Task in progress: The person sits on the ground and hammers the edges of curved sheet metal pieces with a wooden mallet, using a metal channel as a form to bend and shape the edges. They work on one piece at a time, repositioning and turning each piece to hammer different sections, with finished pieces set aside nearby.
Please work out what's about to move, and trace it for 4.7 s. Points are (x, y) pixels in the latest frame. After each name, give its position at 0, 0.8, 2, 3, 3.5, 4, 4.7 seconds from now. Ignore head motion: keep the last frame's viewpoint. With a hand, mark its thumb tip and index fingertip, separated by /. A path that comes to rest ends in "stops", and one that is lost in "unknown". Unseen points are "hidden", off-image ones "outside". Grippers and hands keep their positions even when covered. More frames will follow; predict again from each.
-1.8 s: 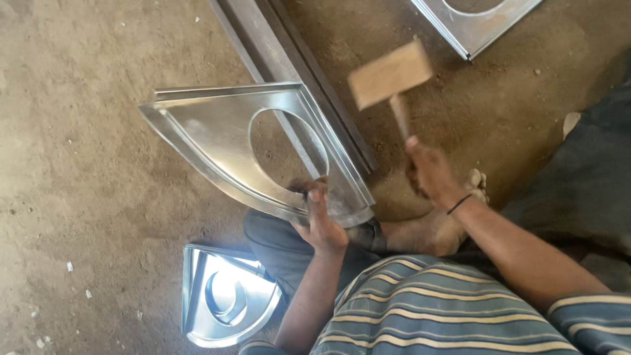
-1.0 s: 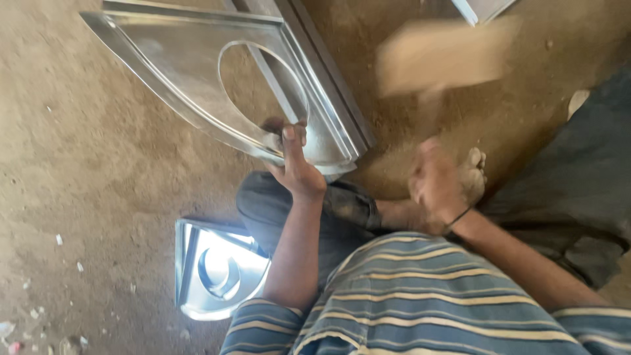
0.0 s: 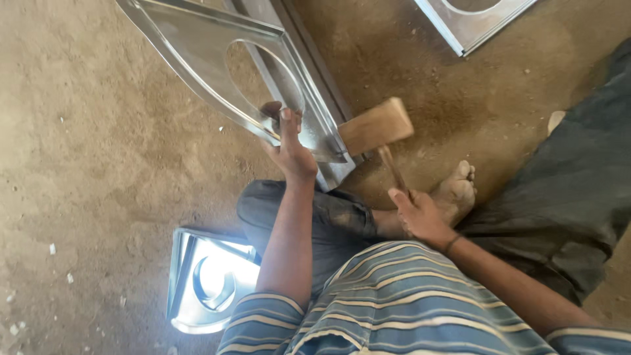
wooden mallet: (383, 146) (399, 145) (401, 141) (406, 124) (566, 128) (395, 142) (410, 118)
quarter-circle sheet metal piece with hole: (246, 69) (279, 99) (277, 111) stops
left hand: (285, 113)/(277, 105) (292, 128)/(280, 131) (327, 123)/(298, 83) (340, 124)/(307, 66) (341, 126)/(307, 71) (345, 125)/(309, 66) (346, 124)/(310, 64)
right hand: (410, 188)/(409, 207) (400, 183)/(410, 191) (401, 179)/(411, 186) (419, 173)/(420, 184) (446, 196)/(439, 191) (443, 172)/(436, 191) (445, 155)/(440, 177)

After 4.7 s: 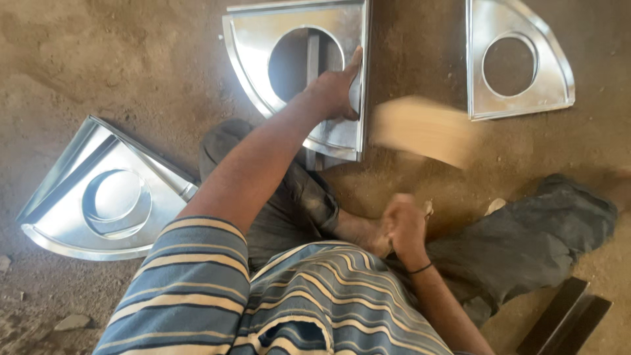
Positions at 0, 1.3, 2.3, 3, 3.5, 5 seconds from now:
wooden mallet: (417, 151) (501, 114) (560, 61) (424, 10) outside (446, 92)
right hand: (429, 197)/(412, 212) (442, 145)/(422, 158) (466, 109)/(439, 122) (448, 71)/(428, 93) (459, 57)/(434, 81) (428, 149)/(412, 167)

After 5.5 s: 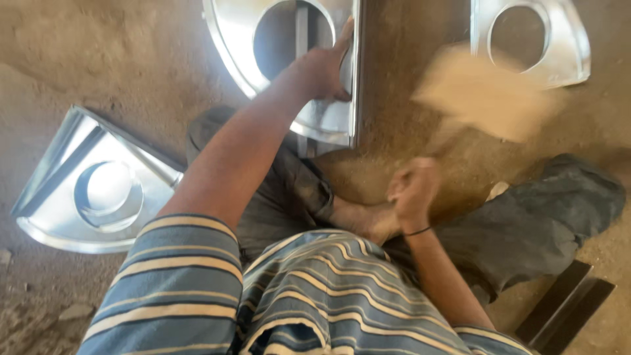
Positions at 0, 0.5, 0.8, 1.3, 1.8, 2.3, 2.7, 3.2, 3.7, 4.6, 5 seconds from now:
wooden mallet: (468, 113) (451, 119) (433, 126) (393, 134) (395, 135) (395, 133) (396, 135) (396, 134) (398, 133) (433, 84) (475, 73)
quarter-circle sheet metal piece with hole: (292, 49) (292, 49) (292, 51) (288, 43) (306, 15) outside (294, 34) (290, 31) (293, 36) stops
left hand: (348, 102)/(349, 17) (344, 99)/(347, 22) (345, 99)/(346, 13) (341, 96)/(331, 10) (341, 35)/outside (340, 46)/outside (332, 94)/(347, 23) (347, 92)/(347, 13) (347, 100)/(351, 23) stops
right hand: (428, 156)/(412, 171) (424, 172)/(406, 188) (416, 175)/(399, 191) (379, 175)/(378, 190) (378, 173)/(382, 185) (378, 175)/(381, 183) (377, 174)/(383, 185) (378, 172)/(382, 182) (384, 172)/(383, 184) (417, 153)/(406, 170) (439, 144)/(417, 162)

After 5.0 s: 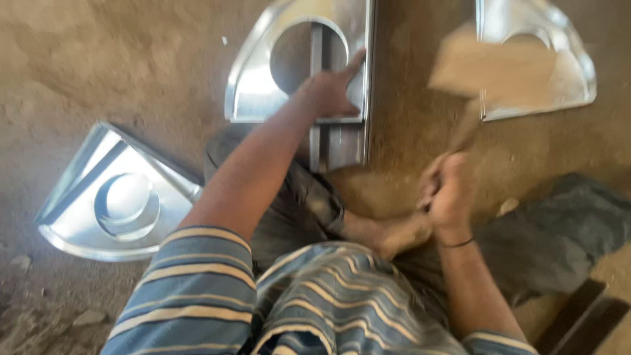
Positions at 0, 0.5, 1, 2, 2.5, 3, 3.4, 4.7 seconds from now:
wooden mallet: (481, 97) (472, 108) (455, 55) (473, 7) (500, 28) (481, 2) (478, 3) (506, 55)
left hand: (358, 116)/(363, 47) (356, 118)/(361, 47) (357, 118)/(360, 48) (354, 120)/(359, 48) (353, 119)/(356, 52) (354, 121)/(356, 50) (352, 121)/(354, 52) (350, 122)/(352, 54)
right hand: (447, 163)/(425, 179) (444, 152)/(420, 167) (445, 120)/(423, 144) (453, 85)/(427, 113) (449, 74)/(425, 96) (466, 36)/(439, 64) (460, 22)/(433, 50) (453, 92)/(422, 116)

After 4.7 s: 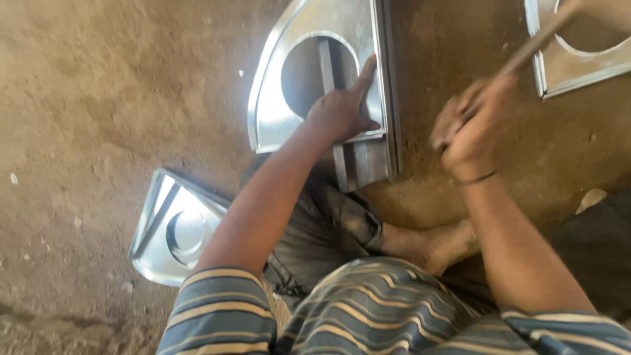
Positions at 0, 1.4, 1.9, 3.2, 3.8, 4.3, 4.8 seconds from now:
wooden mallet: (562, 20) (444, 131) (446, 157) (453, 145) (455, 138) (443, 151) (442, 149)
quarter-circle sheet metal piece with hole: (320, 77) (324, 74) outside outside stops
quarter-circle sheet metal piece with hole: (185, 235) (185, 235) (185, 235) (185, 235) (169, 248) (178, 248) (172, 256)
left hand: (377, 127)/(368, 54) (373, 123)/(365, 45) (493, 63)/(467, 13) (257, 151)/(223, 127) (224, 211)/(185, 212) (242, 210)/(195, 204) (221, 228)/(176, 219)
right hand: (492, 79)/(458, 110) (432, 185)/(428, 205) (438, 213)/(446, 218) (437, 201)/(442, 197) (440, 195)/(443, 203) (418, 204)/(419, 205) (417, 202)/(420, 202)

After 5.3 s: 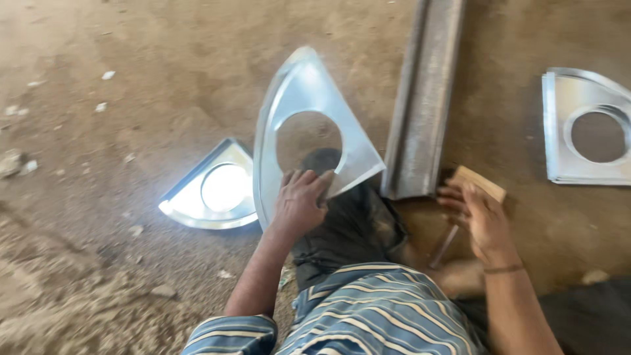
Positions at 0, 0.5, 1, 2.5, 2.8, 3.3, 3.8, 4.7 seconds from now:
wooden mallet: (470, 197) (470, 197) (470, 197) (470, 197) (470, 197) (470, 197) (478, 202) outside
quarter-circle sheet metal piece with hole: (308, 143) (456, 133) (433, 119) (430, 108) (432, 109) (433, 109) (445, 102) (442, 105)
left hand: (320, 201)/(328, 172) (398, 222)/(397, 193) (434, 190)/(426, 156) (444, 162)/(430, 151) (447, 163)/(431, 152) (445, 162)/(430, 149) (448, 162)/(433, 149) (446, 167)/(431, 153)
right hand: (469, 188)/(452, 185) (478, 190)/(472, 184) (452, 156)/(441, 167) (437, 163)/(441, 170) (440, 173)/(442, 177) (439, 170)/(443, 177) (461, 202)/(475, 203) (492, 255)/(489, 261)

